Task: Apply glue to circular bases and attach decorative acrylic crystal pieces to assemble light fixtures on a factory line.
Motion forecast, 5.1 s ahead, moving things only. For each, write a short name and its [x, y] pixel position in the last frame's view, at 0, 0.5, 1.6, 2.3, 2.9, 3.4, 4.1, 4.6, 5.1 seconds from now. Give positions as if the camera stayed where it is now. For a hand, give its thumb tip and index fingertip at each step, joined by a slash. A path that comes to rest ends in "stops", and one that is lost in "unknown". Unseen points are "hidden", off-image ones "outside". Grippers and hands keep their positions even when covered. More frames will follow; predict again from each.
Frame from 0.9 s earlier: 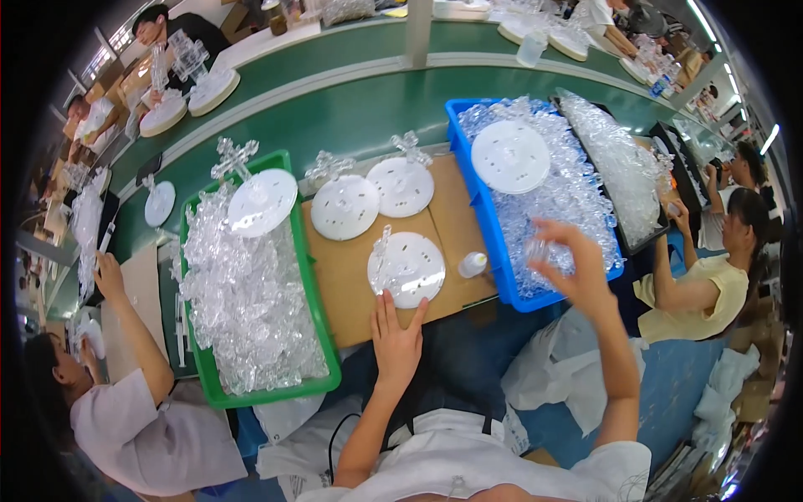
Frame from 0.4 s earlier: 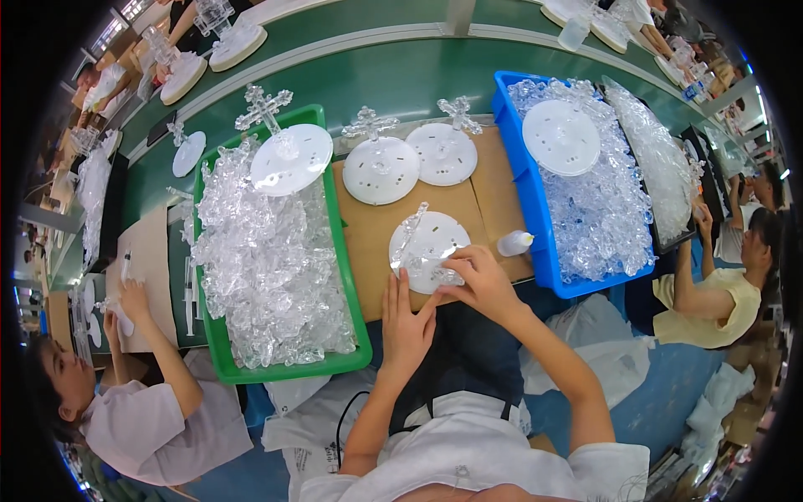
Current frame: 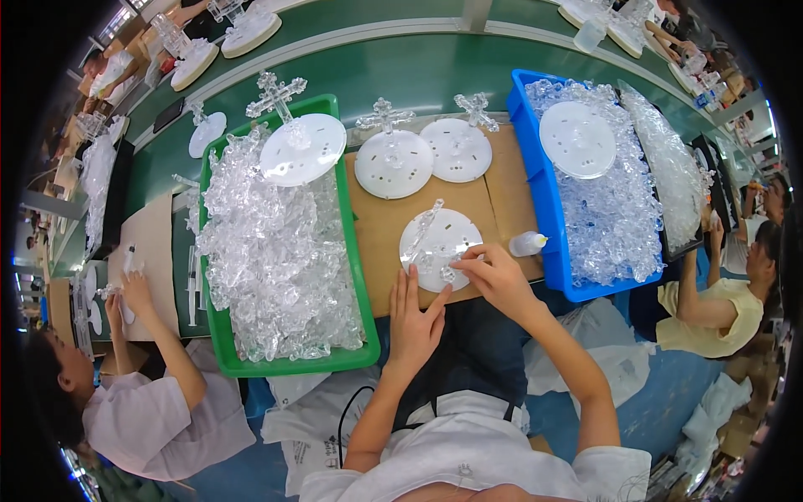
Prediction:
white round base with clear cross: [440, 248] [440, 248] [443, 244] [444, 245] [446, 245] [447, 245] [473, 246] stops
small clear crystal piece: [449, 272] [451, 272] [461, 263] [461, 262] [460, 261] [462, 259] [493, 254] stops
glue bottle with yellow nozzle: [526, 243] [526, 243] [495, 311] [489, 310] [476, 321] [483, 319] [492, 317] stops
right hand: [470, 274]/[458, 264] [471, 279]/[464, 266] [482, 322]/[496, 304] [477, 322]/[491, 306] [465, 334]/[480, 318] unknown

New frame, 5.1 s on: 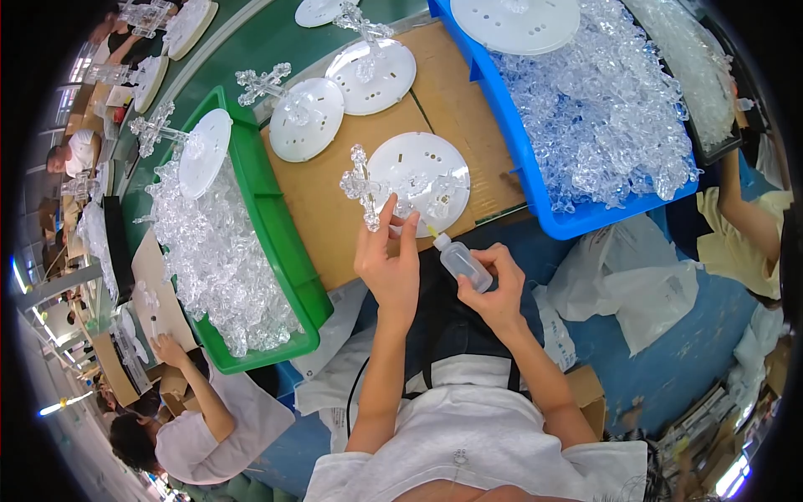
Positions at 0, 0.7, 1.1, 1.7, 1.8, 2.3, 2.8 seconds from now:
white round base with clear cross: [418, 183] [416, 183] [413, 191] [411, 187] [410, 187] [411, 186] [372, 193]
glue bottle with yellow nozzle: [463, 264] [466, 263] [485, 255] [462, 271] [463, 270] [495, 185] [481, 154]
left hand: [412, 217]/[394, 198] [420, 215]/[401, 192] [418, 216]/[408, 192] [408, 211]/[406, 189] [408, 211]/[407, 189] [397, 228]/[357, 204] [339, 193]/[327, 180]
right hand: [461, 276]/[475, 257] [461, 277]/[477, 258] [481, 267]/[491, 238] [455, 284]/[470, 264] [456, 283]/[471, 263] [485, 211]/[510, 176] [473, 176]/[497, 149]

